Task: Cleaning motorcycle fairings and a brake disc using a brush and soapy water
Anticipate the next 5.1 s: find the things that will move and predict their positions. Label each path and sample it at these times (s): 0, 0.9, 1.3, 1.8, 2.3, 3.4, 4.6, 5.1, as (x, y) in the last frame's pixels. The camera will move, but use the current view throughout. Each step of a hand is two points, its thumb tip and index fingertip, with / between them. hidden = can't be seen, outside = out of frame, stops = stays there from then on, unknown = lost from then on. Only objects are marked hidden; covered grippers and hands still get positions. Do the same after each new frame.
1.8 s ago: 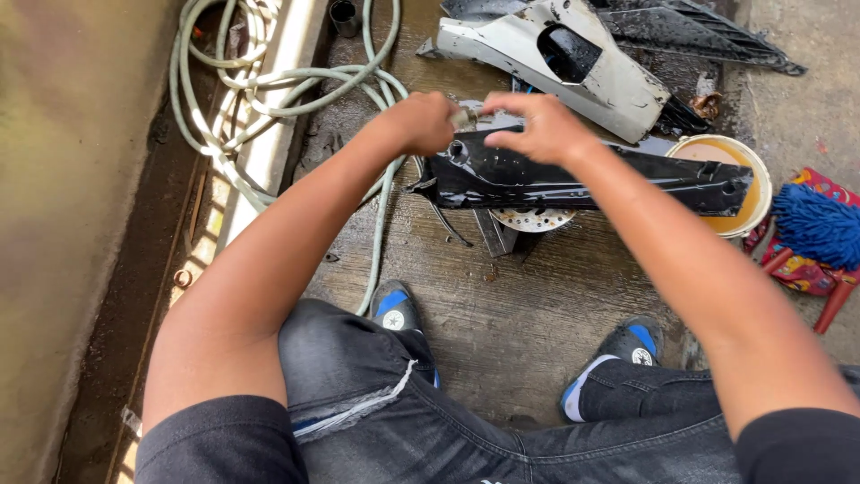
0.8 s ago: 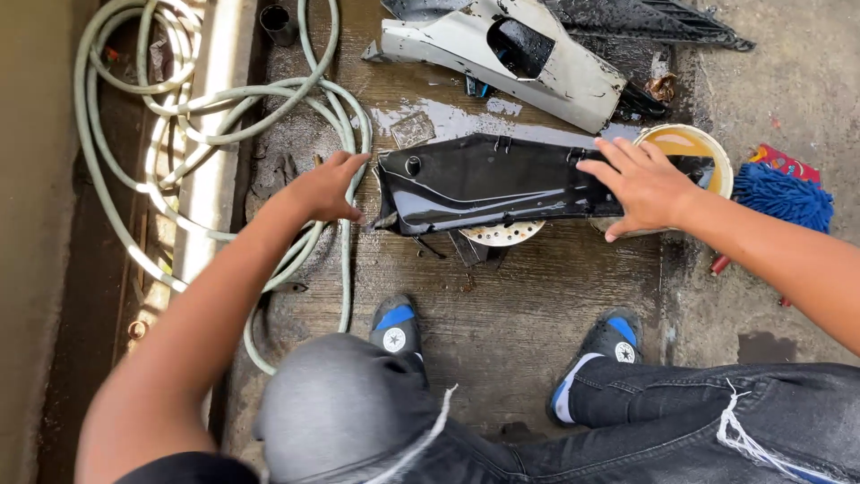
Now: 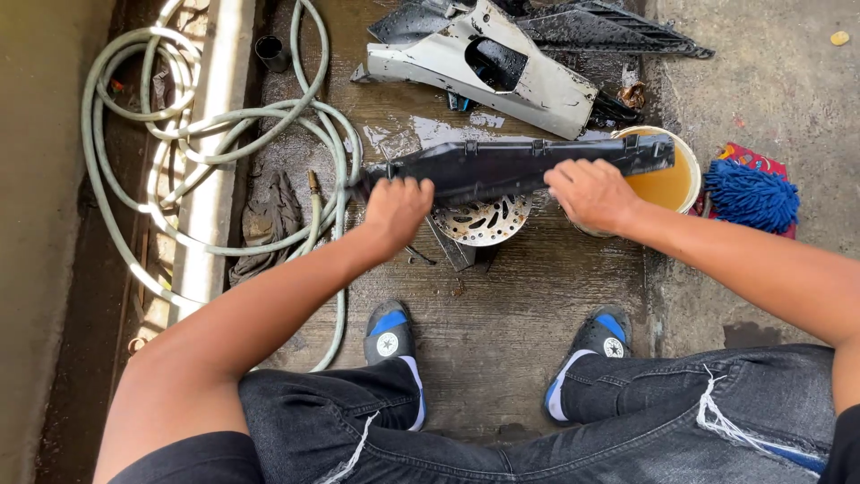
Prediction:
long red fairing with black underside: (511, 168) (476, 193) (494, 195) (495, 197) (510, 197) (507, 199) (516, 208) (515, 206)
blue chenille wash mitt: (751, 195) (751, 195) (751, 195) (751, 195) (747, 187) (757, 190) (659, 186) (673, 193)
left hand: (410, 201)/(415, 195) (434, 253)/(473, 172) (445, 250)/(488, 177) (451, 258)/(482, 175) (430, 246)/(445, 167) (448, 238)/(474, 188) (451, 278)/(500, 196) (451, 276)/(505, 192)
right hand: (551, 185)/(552, 181) (517, 158)/(508, 165) (535, 153)/(523, 143) (748, 82)/(743, 66) (741, 227)/(761, 171) (754, 224)/(766, 194) (687, 204)/(664, 184) (666, 204)/(670, 211)

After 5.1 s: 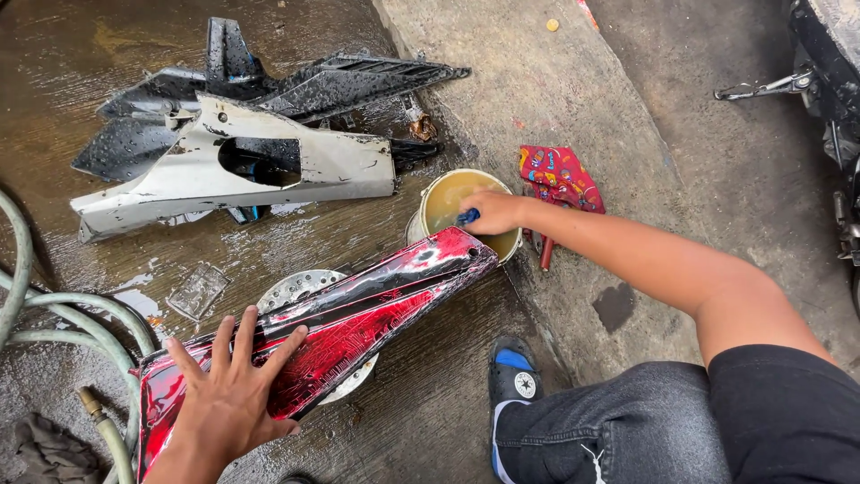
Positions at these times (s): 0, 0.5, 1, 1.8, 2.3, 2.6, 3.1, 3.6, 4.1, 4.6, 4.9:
long red fairing with black underside: (320, 339) (345, 317) (341, 319) (323, 324) (333, 309) (329, 311) (311, 301) (317, 292) (324, 283) stops
blue chenille wash mitt: (468, 216) (488, 211) (476, 201) (362, 316) (203, 386) (276, 362) (285, 353) (167, 372) (145, 369) (172, 318) (270, 296)
left hand: (303, 428)/(302, 327) (319, 415)/(313, 310) (225, 381)/(159, 364) (217, 388)/(164, 363) (171, 403)/(154, 364) (183, 386)/(152, 362) (151, 425)/(109, 364) (163, 395)/(121, 351) (179, 395)/(171, 379) (186, 383)/(171, 374) (193, 389)/(174, 378)
right hand: (469, 225)/(476, 228) (488, 215)/(471, 202) (486, 191)/(468, 173) (366, 335)/(338, 315) (198, 429)/(165, 418) (298, 378)/(275, 366) (294, 372)/(257, 367) (165, 399)/(135, 386) (136, 402)/(116, 393) (172, 329)/(164, 307) (268, 299)/(263, 279)

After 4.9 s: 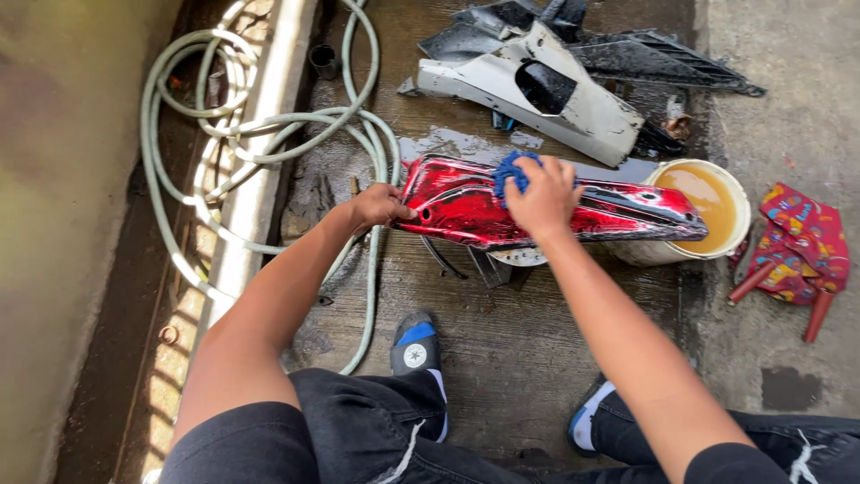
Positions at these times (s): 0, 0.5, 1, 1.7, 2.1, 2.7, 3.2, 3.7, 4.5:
blue chenille wash mitt: (521, 177) (475, 182) (656, 190) (599, 184) (593, 186) (510, 190) (480, 180) (569, 186) (480, 178)
left hand: (417, 216)/(407, 204) (433, 227)/(416, 166) (427, 220)/(422, 166) (429, 222)/(423, 166) (431, 217)/(423, 160) (422, 218)/(418, 161) (427, 225)/(418, 175) stops
right hand: (512, 182)/(517, 166) (460, 198)/(465, 177) (632, 190)/(646, 178) (580, 196)/(589, 176) (571, 201)/(580, 182) (506, 216)/(503, 192) (458, 206)/(459, 180) (547, 201)/(556, 180) (471, 200)/(473, 175)

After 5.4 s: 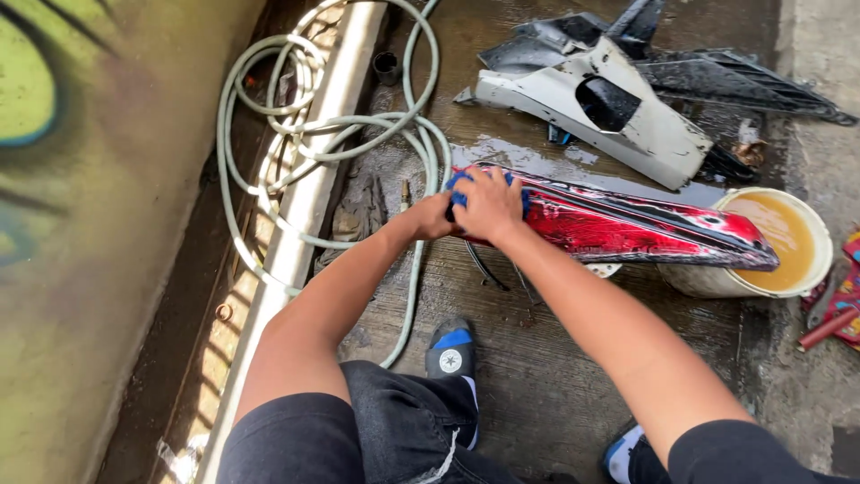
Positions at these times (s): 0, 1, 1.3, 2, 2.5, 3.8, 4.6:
long red fairing with black underside: (605, 225) (587, 227) (587, 228) (595, 222) (607, 217) (584, 224) (587, 218)
blue chenille wash mitt: (477, 192) (682, 217) (519, 208) (655, 201) (491, 203) (726, 227) (674, 211)
left hand: (468, 232)/(461, 206) (470, 237)/(468, 184) (462, 237)/(460, 187) (466, 234)/(460, 192) (468, 222)/(462, 181) stops
right hand: (460, 205)/(459, 191) (655, 223)/(673, 209) (481, 220)/(491, 199) (637, 200)/(646, 185) (469, 214)/(464, 200) (709, 218)/(711, 207) (656, 214)/(666, 199)

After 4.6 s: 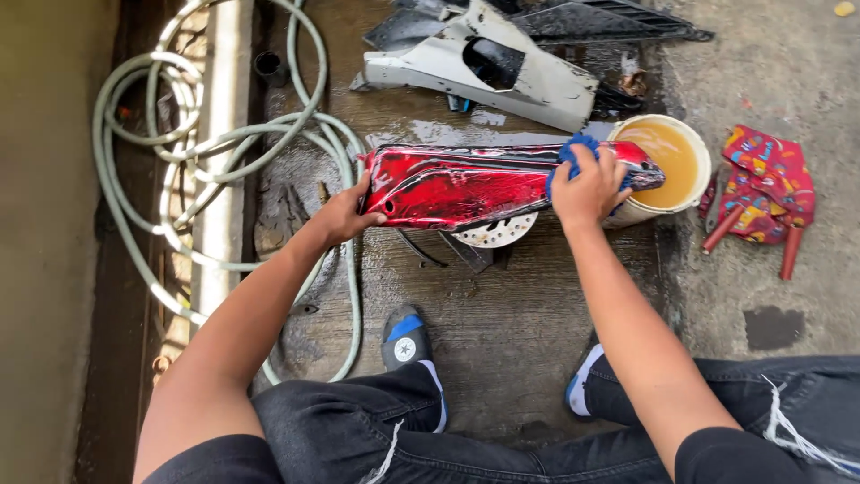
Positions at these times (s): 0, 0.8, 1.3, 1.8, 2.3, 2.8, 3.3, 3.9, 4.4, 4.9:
long red fairing with black underside: (504, 183) (505, 182) (505, 185) (504, 185) (522, 150) (520, 177) (531, 178) (534, 169) (528, 177) (540, 201)
blue chenille wash mitt: (579, 160) (516, 155) (525, 165) (506, 157) (504, 157) (501, 202) (468, 170) (425, 170) (413, 152) (486, 171)
left hand: (388, 217)/(373, 173) (389, 216)/(376, 172) (390, 220)/(375, 174) (398, 222)/(375, 163) (411, 180)/(375, 149) (370, 151)/(383, 157) (411, 221)/(385, 215) (390, 208)/(378, 209) (395, 206)/(384, 203) (397, 209)/(388, 205)
right hand: (565, 167)/(570, 150) (511, 163)/(507, 148) (495, 167)/(498, 141) (502, 198)/(478, 142) (515, 169)/(500, 136) (517, 219)/(497, 183) (454, 201)/(450, 146) (438, 184)/(431, 181) (405, 178)/(406, 149) (491, 194)/(485, 183)

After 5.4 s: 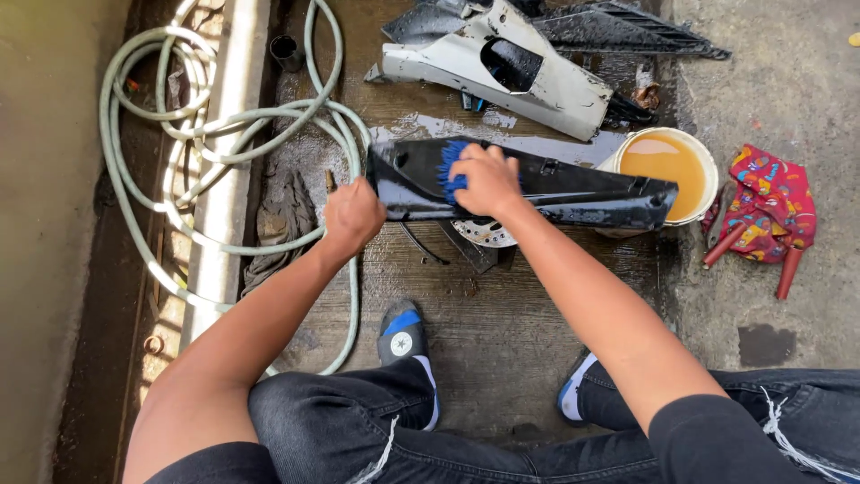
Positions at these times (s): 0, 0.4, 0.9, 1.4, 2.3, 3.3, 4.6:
blue chenille wash mitt: (461, 172) (501, 177) (552, 188) (539, 197) (503, 188) (424, 186) (459, 191)
left hand: (373, 204)/(364, 202) (383, 206)/(370, 203) (385, 210)/(381, 188) (380, 211)/(375, 190) stops
right hand: (460, 193)/(455, 181) (485, 199)/(485, 190) (550, 198)/(549, 204) (541, 204)/(528, 206) (502, 198)/(493, 196) (421, 197)/(405, 190) (460, 208)/(458, 204)

